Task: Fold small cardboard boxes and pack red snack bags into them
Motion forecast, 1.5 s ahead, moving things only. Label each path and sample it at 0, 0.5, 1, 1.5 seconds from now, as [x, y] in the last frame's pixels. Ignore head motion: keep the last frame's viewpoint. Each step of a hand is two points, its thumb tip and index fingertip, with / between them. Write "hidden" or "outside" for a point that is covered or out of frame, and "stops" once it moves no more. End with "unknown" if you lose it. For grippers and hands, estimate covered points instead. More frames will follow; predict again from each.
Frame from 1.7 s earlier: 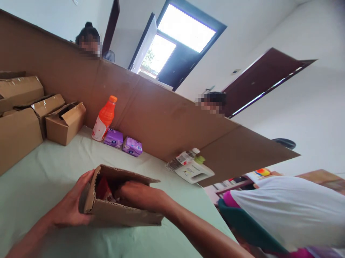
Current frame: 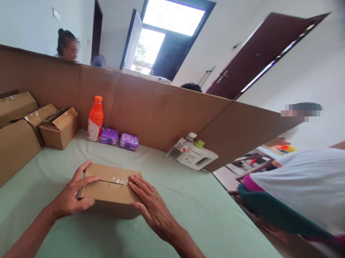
left hand: [91, 197]/[100, 180] [30, 200]/[27, 187] [54, 226]/[53, 206] [70, 225]/[76, 212]
right hand: [135, 203]/[128, 183] [118, 195]/[114, 183] unknown

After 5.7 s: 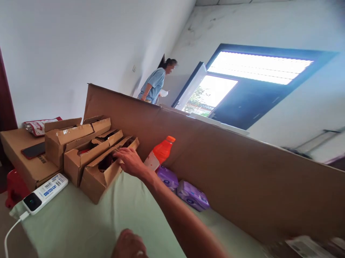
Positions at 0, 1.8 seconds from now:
left hand: outside outside/[160, 210]
right hand: [123, 160]/[114, 157] outside

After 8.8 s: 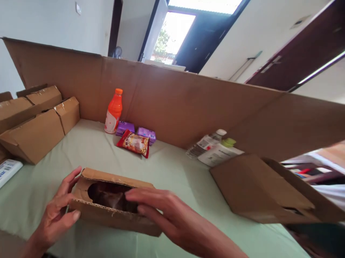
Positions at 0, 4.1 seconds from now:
left hand: [77, 208]/[82, 214] [97, 218]/[106, 224]
right hand: [140, 204]/[124, 197] [148, 204]/[139, 201]

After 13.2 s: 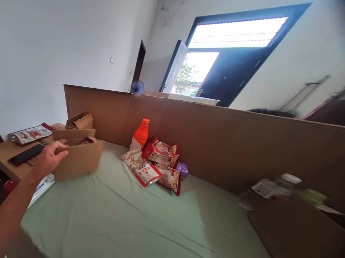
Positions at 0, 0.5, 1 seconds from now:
left hand: [70, 149]/[68, 151] outside outside/[137, 203]

